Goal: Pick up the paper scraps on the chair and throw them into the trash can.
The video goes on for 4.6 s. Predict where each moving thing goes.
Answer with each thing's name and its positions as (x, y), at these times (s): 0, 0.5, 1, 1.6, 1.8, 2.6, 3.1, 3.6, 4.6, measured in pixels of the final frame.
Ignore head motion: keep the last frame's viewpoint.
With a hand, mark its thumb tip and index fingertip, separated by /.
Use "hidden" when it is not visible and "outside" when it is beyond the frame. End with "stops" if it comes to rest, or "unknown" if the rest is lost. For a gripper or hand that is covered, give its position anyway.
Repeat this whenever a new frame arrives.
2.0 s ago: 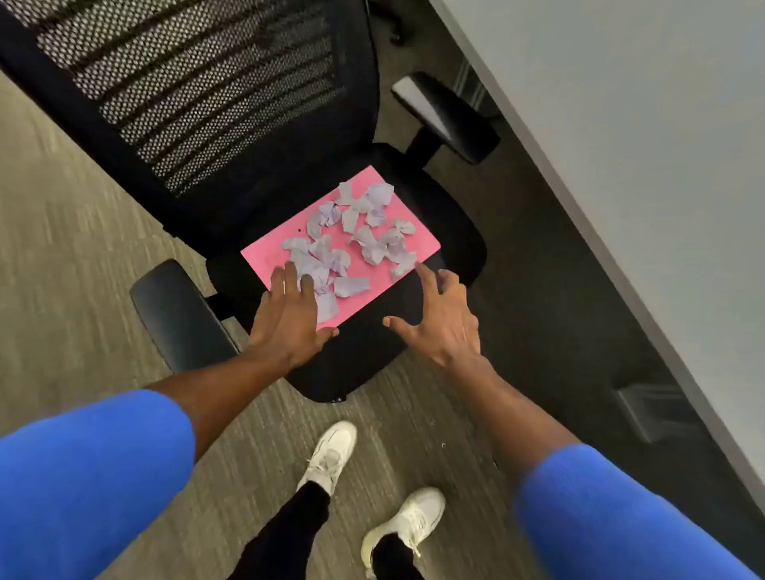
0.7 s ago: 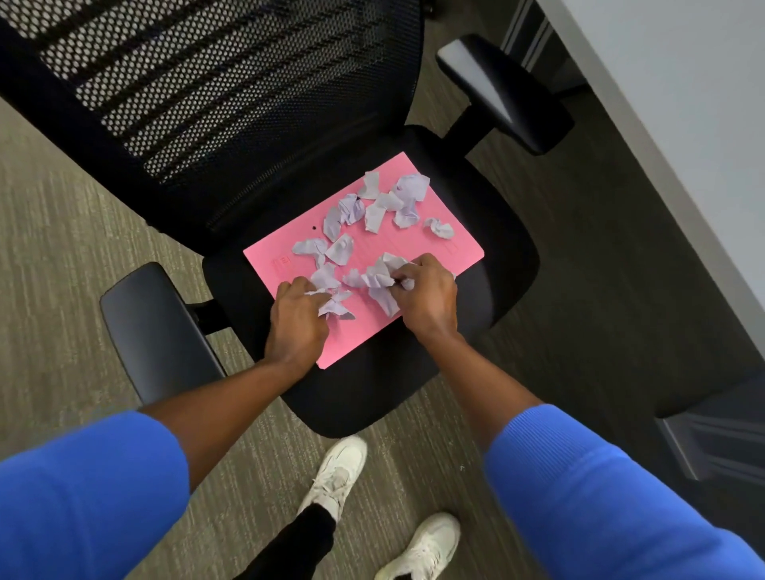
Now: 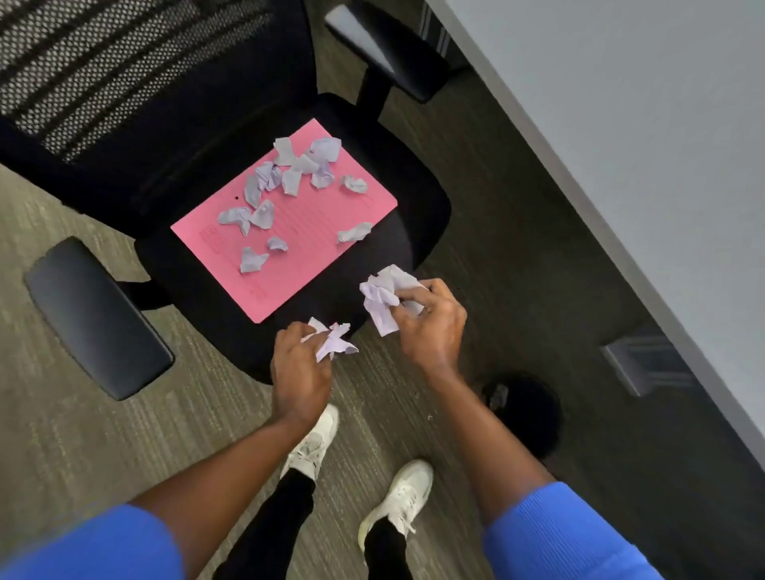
bunch of crumpled paper scraps: (331, 340) (488, 413) (531, 423) hidden hidden hidden hidden hidden hidden
bunch of crumpled paper scraps: (390, 297) (536, 420) (553, 432) hidden hidden hidden hidden hidden hidden
bunch of crumpled paper scraps: (245, 231) (245, 231) (245, 231) (245, 231) (245, 231) (245, 231) (245, 231) (262, 225) (288, 272)
bunch of crumpled paper scraps: (317, 163) (317, 163) (317, 163) (317, 163) (317, 163) (317, 163) (317, 163) (313, 174) (387, 234)
left hand: (321, 354)/(337, 337) (475, 426)/(495, 411) (529, 449)/(529, 437) (516, 430)/(519, 415) (501, 435)/(500, 433) (335, 276)/(301, 261) (304, 245)/(225, 193) (264, 231)/(267, 220) (279, 257)/(284, 255)
right hand: (397, 304)/(396, 293) (540, 428)/(546, 424) (557, 437)/(561, 437) (551, 448)/(547, 434) (540, 450)/(538, 436) (383, 281)/(409, 238) (330, 230)/(344, 169) (298, 206)/(296, 160) (379, 234)/(382, 232)

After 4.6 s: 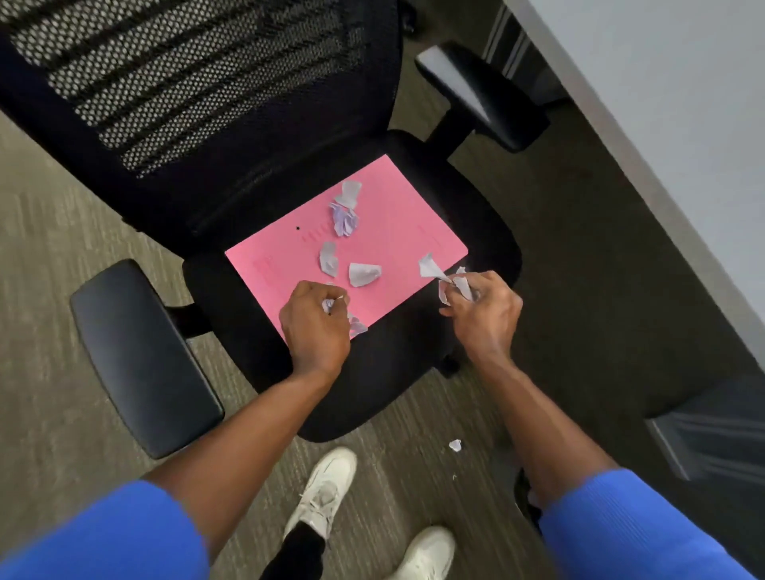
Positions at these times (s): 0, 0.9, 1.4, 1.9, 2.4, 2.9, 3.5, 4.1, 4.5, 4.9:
bunch of crumpled paper scraps: (341, 313) (548, 493) (574, 499) hidden hidden hidden hidden hidden hidden hidden
bunch of crumpled paper scraps: (451, 281) (586, 503) (595, 507) hidden hidden hidden hidden hidden hidden hidden
small bunch of white and lilac paper scraps: (345, 210) (345, 210) (345, 210) (345, 210) (345, 210) (345, 210) (345, 210) (336, 222) (393, 274) (500, 364)
small bunch of white paper scraps: (348, 268) (348, 268) (348, 268) (348, 268) (348, 268) (348, 268) (348, 268) (314, 285) (394, 332) (514, 415)
left hand: (336, 298)/(341, 296) (545, 477)/(548, 473) (573, 487)/(575, 486) (581, 505)/(579, 501) (511, 452)/(512, 458) (403, 350)/(406, 353) (356, 224)/(346, 169) (327, 226)/(335, 216) (392, 280)/(396, 271) (495, 369)/(505, 369)
right hand: (446, 282)/(448, 280) (589, 513)/(594, 514) (597, 523)/(603, 526) (592, 523)/(599, 507) (551, 473)/(563, 444) (452, 374)/(471, 347) (320, 287)/(334, 241) (331, 295)/(332, 292) (402, 349)/(406, 346) (521, 423)/(521, 425)

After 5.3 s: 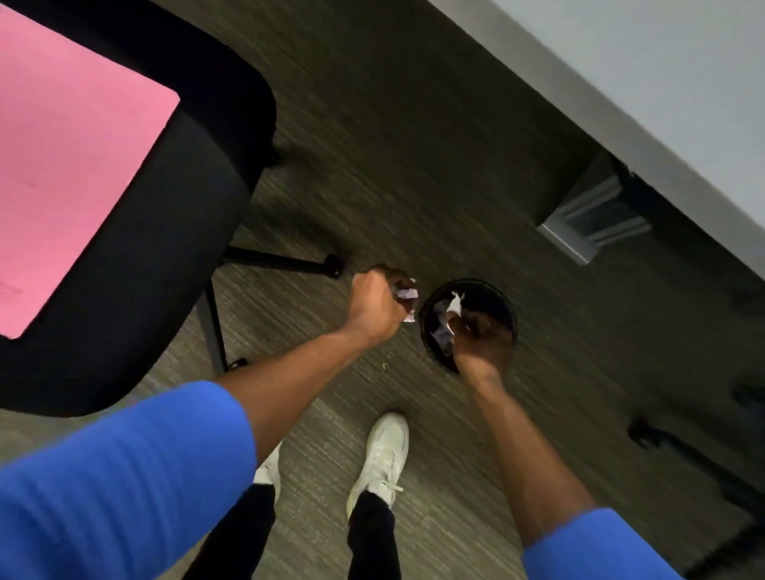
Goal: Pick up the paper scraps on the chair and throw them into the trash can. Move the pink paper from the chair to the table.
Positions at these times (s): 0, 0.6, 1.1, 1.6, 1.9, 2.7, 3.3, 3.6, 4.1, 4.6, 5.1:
small bunch of white and lilac paper scraps: (406, 299) (468, 326) hidden hidden hidden hidden hidden hidden hidden hidden hidden
small bunch of white paper scraps: (454, 310) (487, 325) hidden hidden hidden hidden hidden hidden hidden hidden hidden
tiny white paper scrap: (374, 337) (374, 337) (374, 337) (374, 337) (374, 337) (373, 339) (392, 345) (446, 336) hidden hidden hidden
pink paper folder: (60, 155) (60, 155) (60, 155) (60, 155) (60, 155) (60, 155) (60, 155) (60, 155) (60, 155) (60, 155) (64, 185)
left hand: (406, 303)/(407, 297) (475, 336)/(463, 329) (464, 353)/(468, 344) (380, 369)/(381, 369) (359, 359)/(353, 356) (354, 347)/(349, 339) (358, 372)/(349, 372) (364, 382)/(350, 384) (348, 352)/(339, 360) (160, 205)/(160, 218) outside
right hand: (452, 313)/(454, 319) (487, 334)/(490, 335) (488, 345)/(489, 338) (426, 362)/(420, 359) (386, 354)/(384, 352) (375, 336)/(376, 333) (394, 346)/(397, 342) (448, 337)/(454, 333) (423, 329)/(432, 320) (267, 260)/(261, 254) (99, 250)/(109, 235)

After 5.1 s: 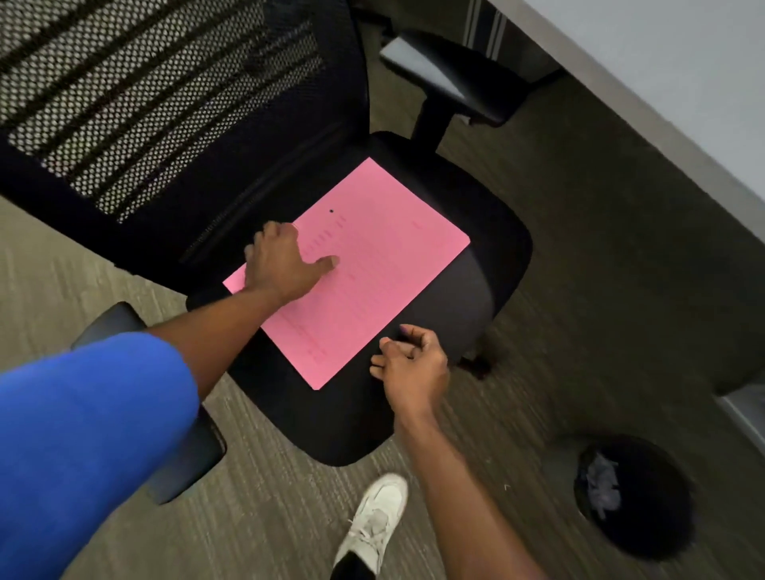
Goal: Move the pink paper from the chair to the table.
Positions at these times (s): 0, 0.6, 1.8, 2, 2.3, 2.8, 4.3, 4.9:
pink paper folder: (347, 269) (397, 313) outside outside hidden outside outside outside
left hand: (335, 259)/(290, 237) (321, 297)/(309, 290) (720, 525)/(685, 441) outside outside outside outside outside
right hand: (388, 340)/(399, 332) (446, 365)/(459, 345) outside outside unknown

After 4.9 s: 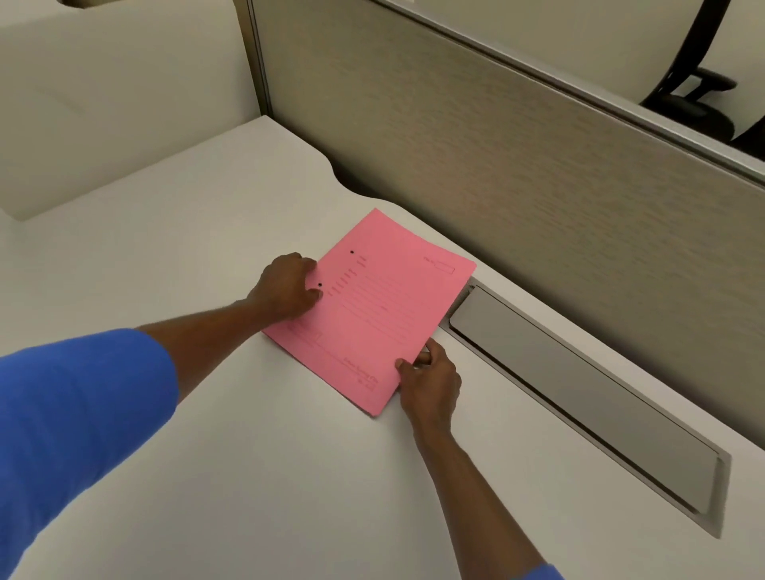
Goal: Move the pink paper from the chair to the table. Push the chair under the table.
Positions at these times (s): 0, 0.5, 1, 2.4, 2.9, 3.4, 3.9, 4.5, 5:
pink paper folder: (371, 309) (380, 288) (384, 285) (381, 276) stops
left hand: (320, 292)/(311, 270) (342, 275)/(323, 255) (348, 269)/(329, 250) outside outside unknown
right hand: (402, 361)/(412, 342) (408, 336)/(424, 324) (409, 334)/(425, 322) outside outside outside unknown

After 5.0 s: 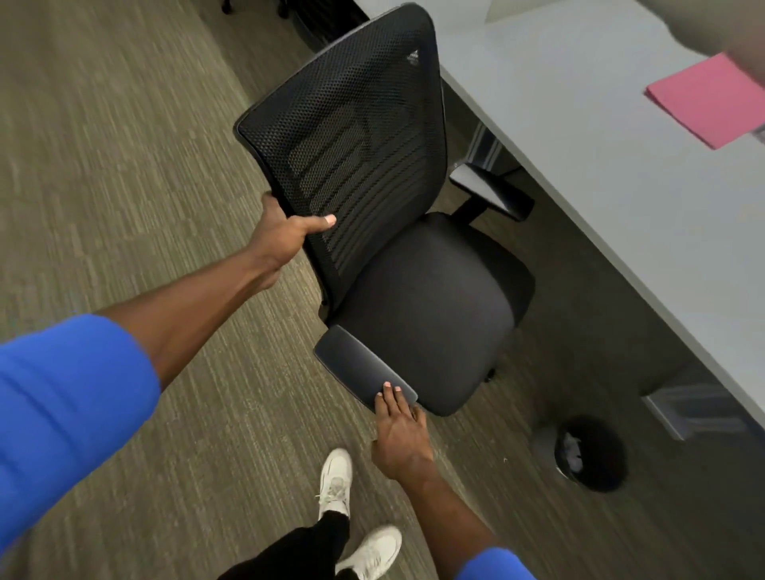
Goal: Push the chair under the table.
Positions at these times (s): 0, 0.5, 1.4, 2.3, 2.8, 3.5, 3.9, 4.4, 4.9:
black mesh-back office chair: (382, 257) (372, 282) (372, 296) (402, 298) (445, 291) (535, 280) (556, 272) stops
left hand: (334, 218)/(297, 198) (323, 281)/(326, 286) (266, 238)/(265, 165) (326, 240)/(325, 192) (414, 211)/(409, 173) (568, 192)/(543, 158) (603, 174)/(571, 145) stops
right hand: (381, 432)/(384, 387) (390, 455)/(409, 402) (314, 345)/(391, 338) (419, 321)/(431, 359) (512, 291)/(518, 324) (685, 245)/(690, 282) (714, 225)/(719, 262) stops

